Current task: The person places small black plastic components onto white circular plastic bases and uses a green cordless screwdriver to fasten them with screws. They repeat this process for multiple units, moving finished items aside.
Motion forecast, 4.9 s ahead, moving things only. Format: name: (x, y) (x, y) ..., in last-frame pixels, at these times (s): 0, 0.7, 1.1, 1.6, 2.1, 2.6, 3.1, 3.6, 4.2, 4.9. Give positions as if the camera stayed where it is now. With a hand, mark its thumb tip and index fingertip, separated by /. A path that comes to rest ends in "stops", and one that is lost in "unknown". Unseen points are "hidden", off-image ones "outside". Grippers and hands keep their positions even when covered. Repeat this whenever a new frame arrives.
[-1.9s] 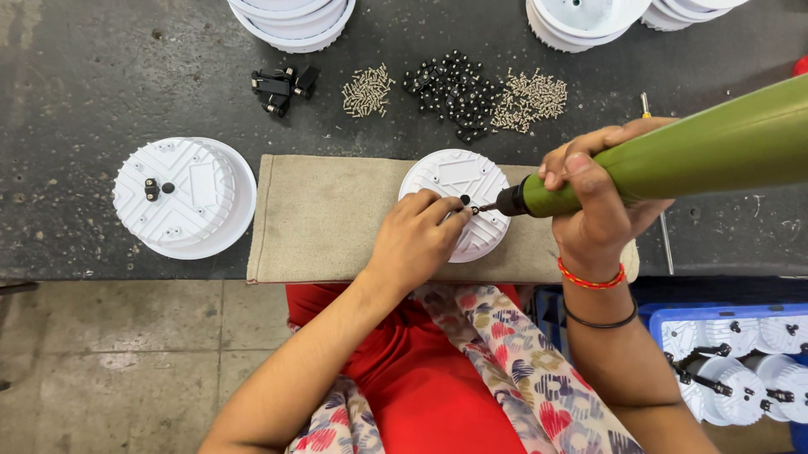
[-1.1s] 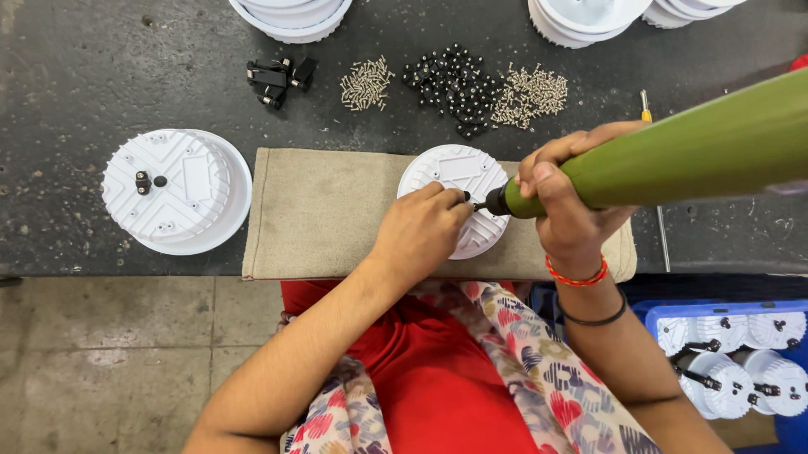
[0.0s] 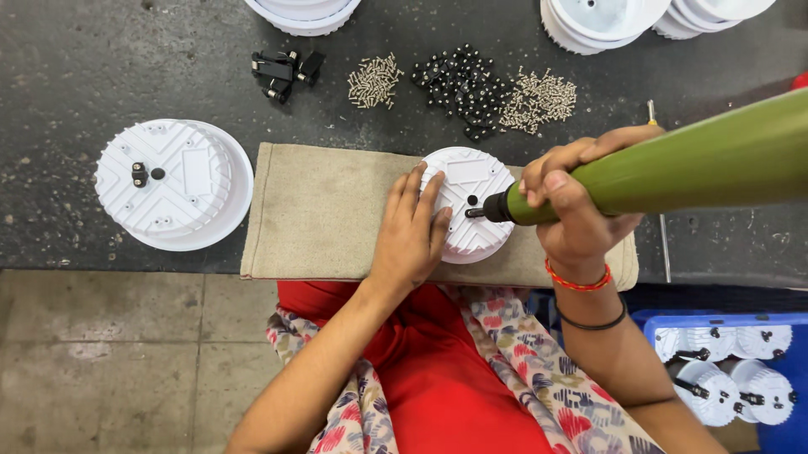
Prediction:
green electric screwdriver: (669, 166) (719, 172) (690, 189) (722, 183) (721, 172) (681, 143) (654, 158) (645, 160) (651, 132) (666, 118)
white circular plastic base: (465, 203) (456, 205) (459, 213) (439, 186) (439, 186) (432, 186) stops
black plastic component: hidden hidden hidden (286, 66) (441, 199) (451, 215) (450, 210) stops
left hand: (447, 211)/(437, 172) (462, 255)/(431, 162) (461, 255)/(455, 161) (303, 97)/(291, 79) (446, 210)/(449, 185) (459, 226)/(447, 196) (458, 223)/(446, 198) stops
right hand: (562, 169)/(600, 154) (653, 154)/(687, 142) (645, 168)/(680, 164) (666, 167)/(695, 166) (641, 158)/(675, 146) (573, 145)/(606, 131) (560, 158)/(602, 132) (525, 166)/(567, 148) (551, 144)/(600, 111) (580, 125)/(611, 107)

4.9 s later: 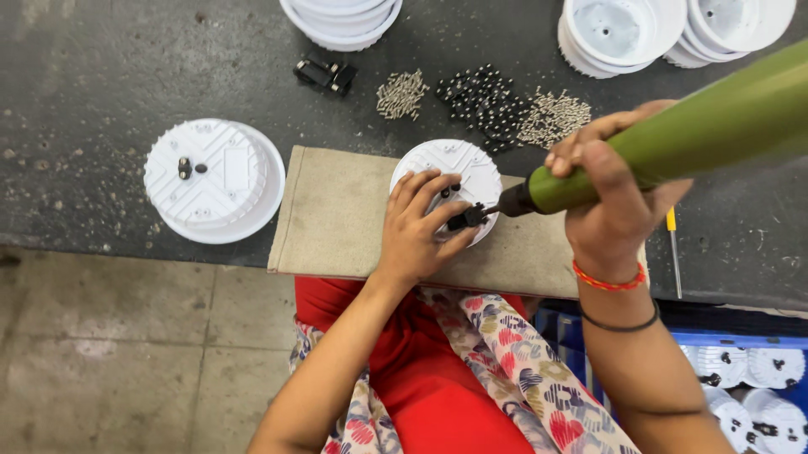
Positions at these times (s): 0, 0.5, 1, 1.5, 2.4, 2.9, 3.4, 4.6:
green electric screwdriver: (675, 139) outside (752, 171) stops
black plastic component: (466, 218) (455, 249) (475, 261) (469, 266) (459, 242) (444, 244) stops
left hand: (472, 229)/(465, 206) (448, 267)/(453, 242) (439, 276)/(452, 256) (457, 285)/(454, 267) (467, 254)/(455, 260) (449, 250)/(453, 272) (453, 249)/(453, 275) (447, 251)/(443, 282)
right hand: (596, 143)/(625, 128) (614, 211)/(608, 177) (496, 263)/(474, 254) (479, 278)/(482, 268) (460, 258)/(446, 270) (468, 281)/(464, 282) (534, 160)/(536, 155) (458, 237)/(455, 226)

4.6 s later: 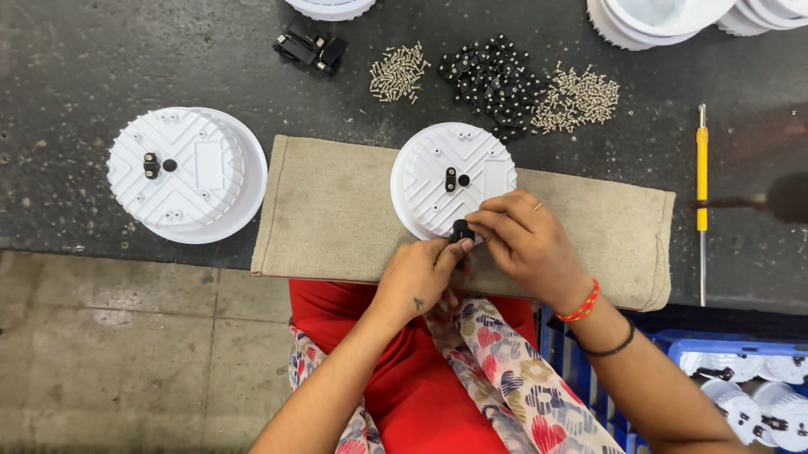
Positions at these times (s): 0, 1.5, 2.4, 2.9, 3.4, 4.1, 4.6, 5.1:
right hand: (478, 228)/(475, 217) (545, 133)/(548, 127) (470, 239)/(461, 223) (487, 215)/(476, 202) (472, 250)/(450, 235) (579, 139)/(576, 127) (540, 146)/(545, 143) (540, 160)/(543, 158)

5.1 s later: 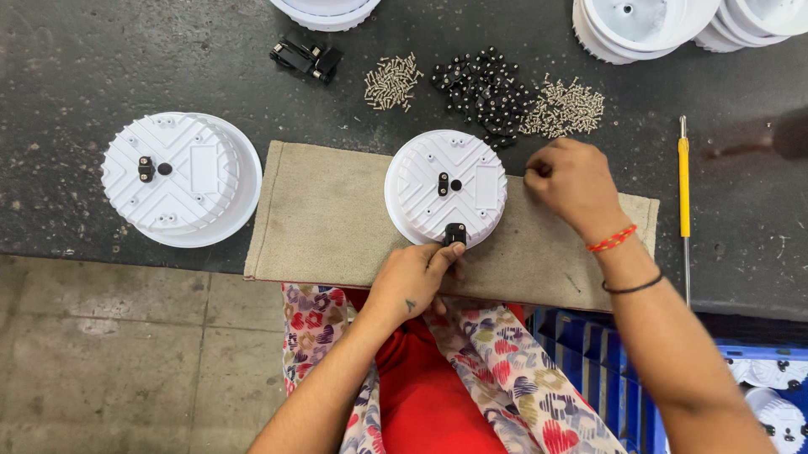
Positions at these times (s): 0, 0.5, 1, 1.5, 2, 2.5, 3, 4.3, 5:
green electric screwdriver: (783, 136) (783, 136) (783, 136) (783, 136) (795, 94) outside (714, 171) (682, 200) (691, 173)
right hand: (528, 169)/(531, 166) (463, 232)/(466, 221) (461, 221)/(464, 210) (456, 223)/(467, 211) (459, 219)/(470, 203) (699, 190)/(732, 169) (618, 177)/(666, 159) (551, 185)/(596, 158) (579, 166)/(622, 148)

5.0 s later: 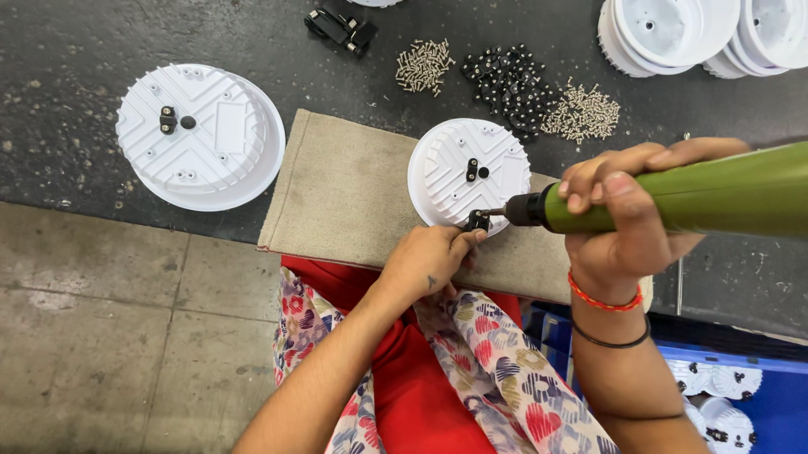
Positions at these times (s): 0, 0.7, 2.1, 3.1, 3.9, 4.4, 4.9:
green electric screwdriver: (688, 198) (663, 218) (728, 190) (677, 177) (666, 174) (663, 200) (700, 167)
left hand: (481, 233)/(470, 262) (481, 231)/(469, 260) (477, 231)/(465, 256) (481, 227)/(467, 256) (480, 226)/(467, 255) (481, 231)/(466, 270) (488, 230)/(452, 247)
right hand: (623, 173)/(666, 161) (589, 196)/(633, 178) outside/(713, 175) (802, 251)/(648, 164) outside/(662, 158) (774, 286)/(641, 173) outside/(692, 150)

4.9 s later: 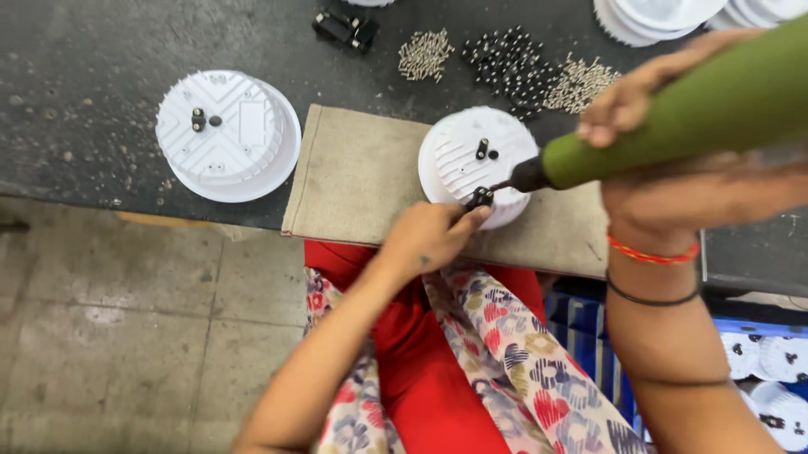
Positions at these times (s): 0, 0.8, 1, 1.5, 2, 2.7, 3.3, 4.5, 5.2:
green electric screwdriver: (688, 116) (747, 176) (729, 182) (717, 212) (723, 213) (732, 215) (774, 236) (799, 217) (755, 151)
white circular plastic base: (480, 164) (504, 184) (502, 184) (506, 188) (506, 188) (506, 188) (523, 180) (504, 171) (496, 165)
black plastic component: (481, 199) (507, 120) (504, 120) (525, 114) stops
black plastic component: hidden hidden hidden hidden hidden hidden hidden (366, 69) (500, 201)
left hand: (494, 207)/(465, 230) (506, 160)/(507, 127) (503, 156)/(505, 121) (445, 221)/(447, 195) (433, 230)/(447, 209) (435, 237)/(450, 216) (556, 111)/(548, 75) (366, 87)/(367, 61) (503, 217)/(500, 183)
right hand: outside/(667, 95) outside/(694, 172) outside/(689, 173) outside/(685, 196) outside/(691, 204) outside/(680, 209) outside/(707, 218) (720, 208)/(744, 195) (664, 146)/(683, 130)

